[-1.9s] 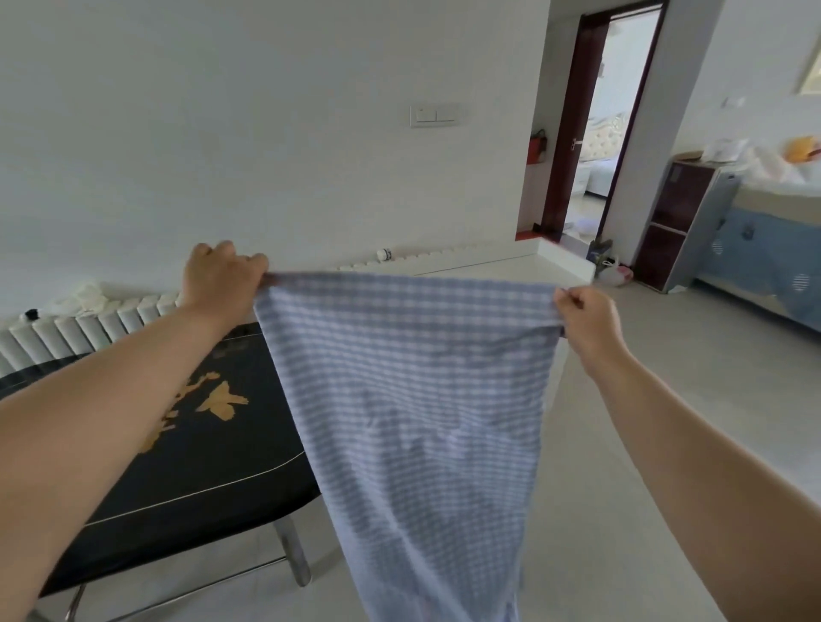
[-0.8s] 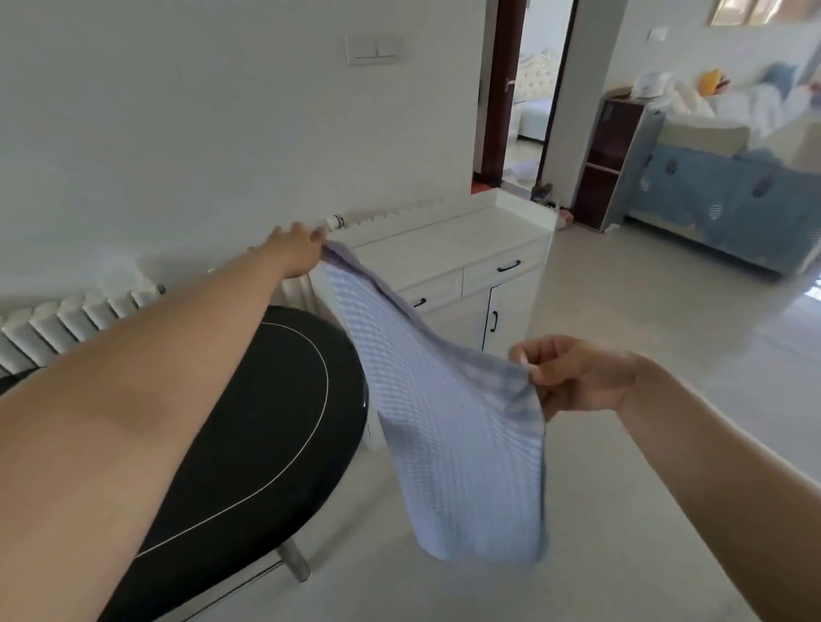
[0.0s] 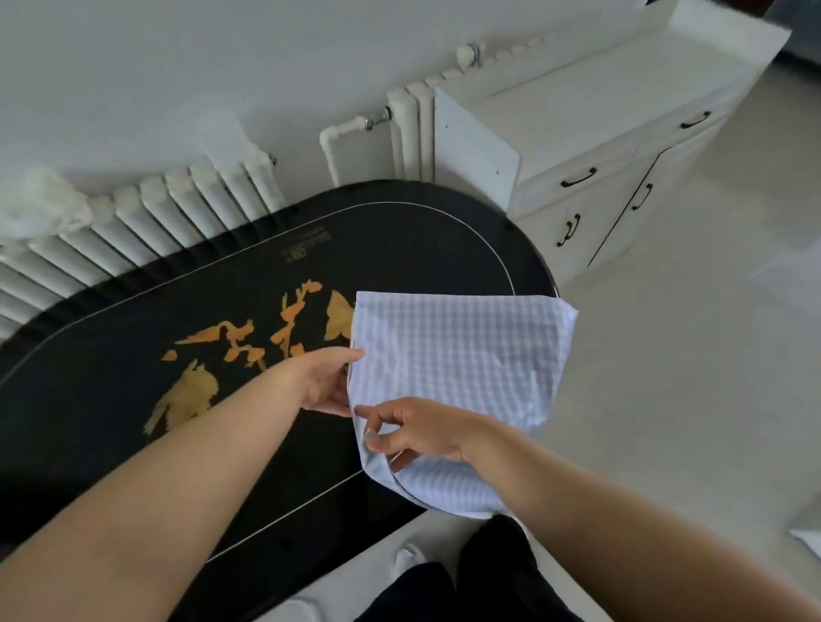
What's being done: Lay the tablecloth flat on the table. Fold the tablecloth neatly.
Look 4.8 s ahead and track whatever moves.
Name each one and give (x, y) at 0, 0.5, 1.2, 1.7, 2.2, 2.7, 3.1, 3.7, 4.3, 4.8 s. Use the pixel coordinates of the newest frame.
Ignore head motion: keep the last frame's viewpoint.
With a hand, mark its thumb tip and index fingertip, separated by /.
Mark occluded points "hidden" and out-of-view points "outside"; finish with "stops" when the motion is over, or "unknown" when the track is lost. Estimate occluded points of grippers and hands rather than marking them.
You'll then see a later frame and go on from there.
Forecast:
blue and white checkered tablecloth: (455, 385) (442, 389) (425, 400) (416, 416) (394, 383) (268, 352) (228, 382) (209, 367) (287, 383) (287, 383)
left hand: (370, 355)/(367, 380) (350, 318)/(356, 331) (288, 301)/(290, 312) (269, 346)/(262, 348) (169, 349)/(175, 359) outside outside outside (102, 520)/(67, 513) (152, 495)/(118, 471)
right hand: (362, 439)/(367, 444) (408, 374)/(410, 362) (482, 310)/(499, 287) (478, 324)/(497, 320) (393, 268)/(408, 264) (124, 243)/(123, 234) (176, 417)/(171, 369) (235, 435)/(195, 397) (223, 445)/(204, 405) (298, 432)/(291, 397)

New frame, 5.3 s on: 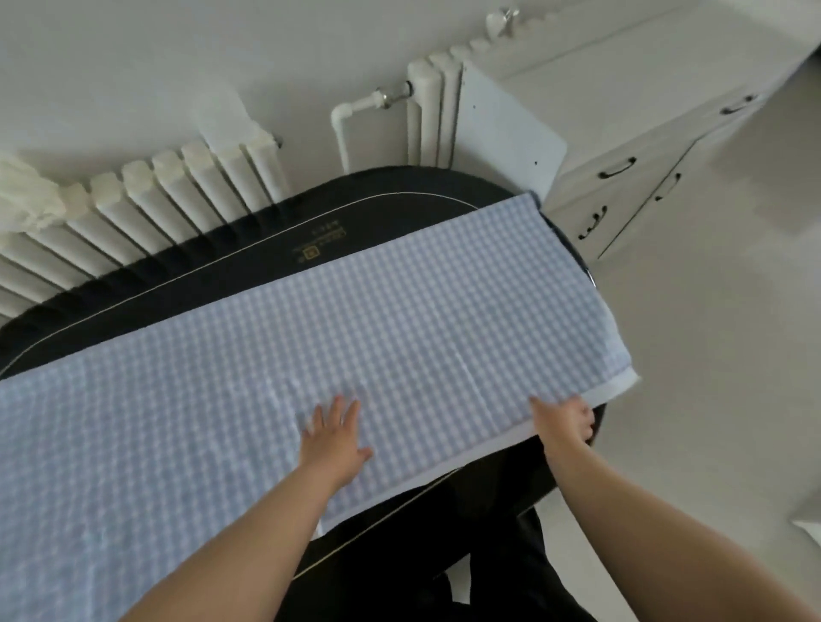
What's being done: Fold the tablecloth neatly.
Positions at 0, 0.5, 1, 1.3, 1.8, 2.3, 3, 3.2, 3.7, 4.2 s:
blue and white checkered tablecloth: (301, 398) (335, 382) (347, 375) (347, 373) (345, 368) (339, 373) (331, 373) (333, 370) stops
left hand: (371, 443)/(353, 396) (555, 404)/(524, 353) (591, 365)/(571, 344) (604, 329)/(586, 327) (608, 323)/(609, 343) (608, 307)/(614, 328) (568, 312)/(574, 337) (601, 315)/(592, 336) (565, 402)/(527, 355) (532, 394)/(525, 361)
right hand: (536, 397)/(574, 404) (605, 348)/(603, 355) (593, 325)/(603, 329) (604, 308)/(590, 318) (620, 289)/(606, 325) (599, 279)/(599, 309) (597, 305)/(608, 306) (593, 285)/(600, 293) (606, 279)/(611, 297) (612, 296)/(617, 308)

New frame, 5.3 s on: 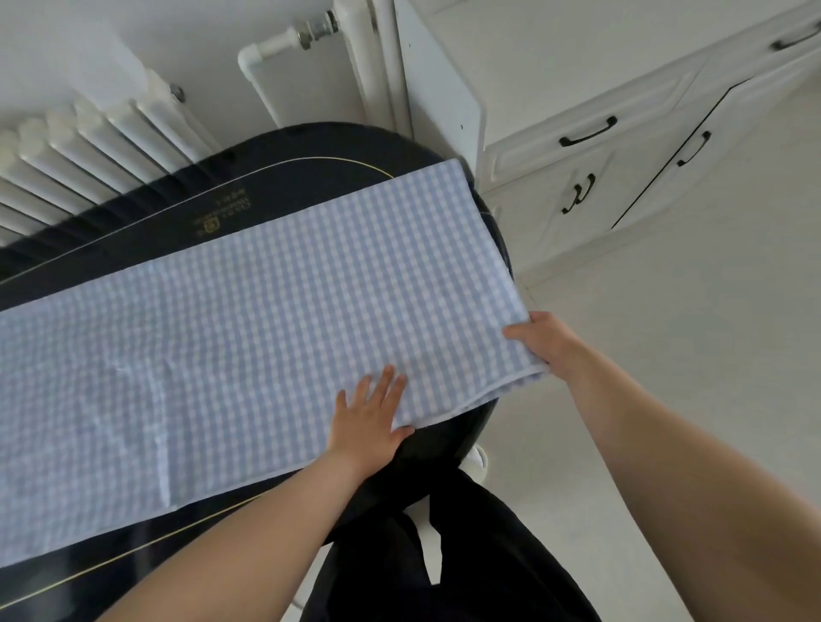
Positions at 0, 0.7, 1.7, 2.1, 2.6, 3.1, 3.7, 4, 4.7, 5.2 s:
blue and white checkered tablecloth: (244, 357) (135, 413) (97, 448) (103, 442) (139, 448) (108, 454) (125, 447) (136, 442) (19, 468) (153, 428)
left hand: (414, 420)/(402, 371) (250, 307)/(254, 314) (99, 464)/(93, 474) (61, 418)/(63, 386) outside outside outside outside outside (138, 412)/(132, 376)
right hand: (503, 333)/(504, 332) (236, 399)/(222, 391) (297, 362)/(306, 365) (265, 362)/(280, 316) (187, 419)/(191, 378) (177, 432)/(188, 390) (151, 492)/(142, 433) (126, 521)/(101, 465) (54, 527)/(92, 489) (199, 401)/(211, 395)

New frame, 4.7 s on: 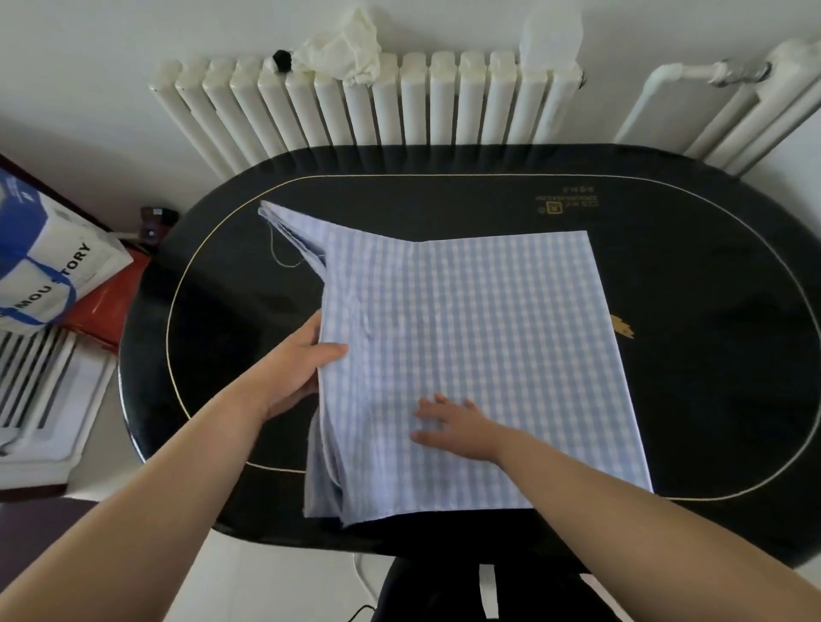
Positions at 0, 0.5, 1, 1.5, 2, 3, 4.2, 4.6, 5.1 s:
blue and white checkered tablecloth: (468, 372) (506, 381) (522, 373) (522, 367) (525, 366) (530, 361) (521, 336) stops
left hand: (357, 347)/(355, 301) (534, 363)/(518, 324) (464, 393)/(462, 346) (466, 401)/(462, 349) (471, 405)/(465, 354) (463, 467)/(491, 415) (443, 344)/(435, 379) (496, 397)/(501, 350) (480, 388)/(480, 340)
right hand: (412, 431)/(415, 406) (551, 375)/(555, 373) (608, 348)/(605, 334) (601, 337)/(601, 345) (614, 359)/(641, 345) (640, 446)/(622, 396) (622, 377)/(619, 400) (621, 375)/(619, 400) (561, 387)/(587, 340)

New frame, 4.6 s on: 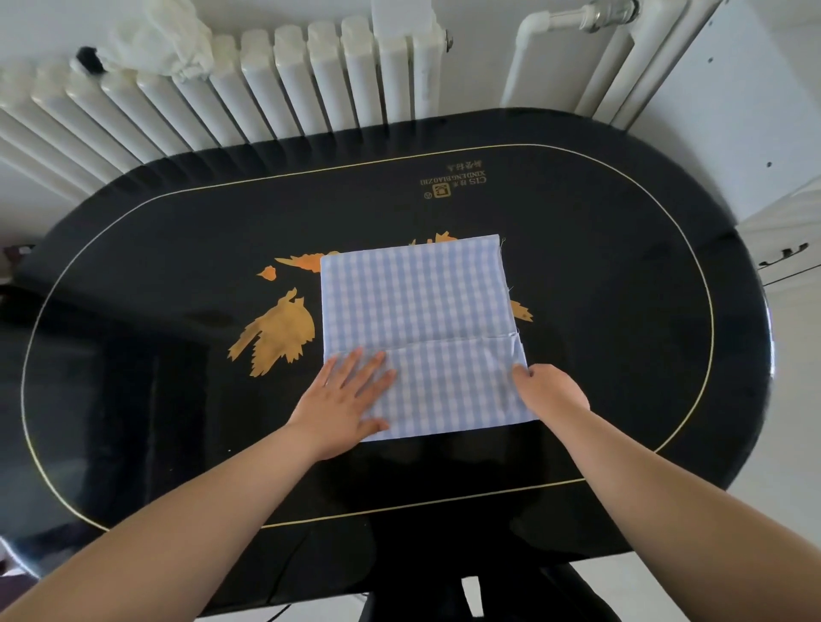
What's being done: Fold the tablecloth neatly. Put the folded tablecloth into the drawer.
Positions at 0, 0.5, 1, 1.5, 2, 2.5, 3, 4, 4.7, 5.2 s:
blue and white checkered tablecloth: (421, 337) (418, 337) (418, 337) (420, 338) (427, 334) (438, 356) (463, 367) (738, 358) outside outside
left hand: (390, 419)/(392, 365) (375, 411)/(372, 356) (366, 395)/(371, 359) (342, 382)/(369, 360) (338, 368)/(337, 356) (353, 342)/(344, 353) (375, 339)/(355, 370) (798, 305)/(794, 295) outside outside
right hand: (520, 365)/(522, 391) (460, 392)/(484, 334) (506, 424)/(490, 367) (519, 414)/(508, 383) (521, 353)/(529, 362) (531, 356)/(544, 363) (553, 355)/(577, 368) (801, 414)/(812, 387) outside outside

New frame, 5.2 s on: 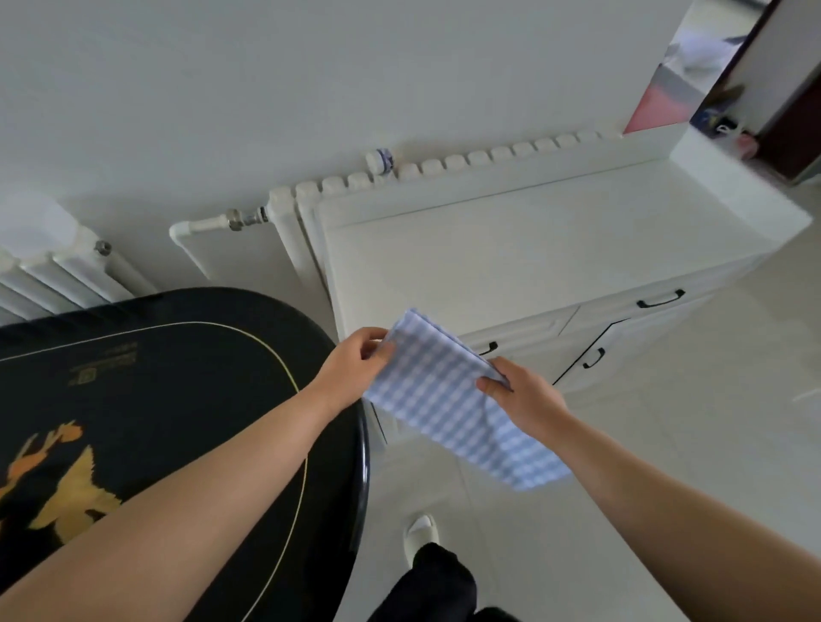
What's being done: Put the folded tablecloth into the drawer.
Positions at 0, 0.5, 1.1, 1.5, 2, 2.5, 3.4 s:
blue and white checkered tablecloth: (455, 400) (510, 296) (530, 281) (535, 291) (539, 352) (485, 356) (477, 345)
white drawer with black handle: (488, 344) (447, 360) (472, 377) (479, 394) (487, 414) (483, 413) (469, 378)
left hand: (396, 338)/(395, 332) (429, 349)/(429, 338) (489, 390)/(474, 364) (457, 424)/(469, 386) (413, 419)/(411, 418) (413, 421)/(407, 413) (381, 394)/(366, 340)
right hand: (478, 378)/(482, 380) (531, 291)/(528, 295) (549, 287)/(547, 287) (553, 298)/(553, 296) (553, 365)/(550, 356) (495, 361)/(492, 359) (499, 373)/(488, 364)

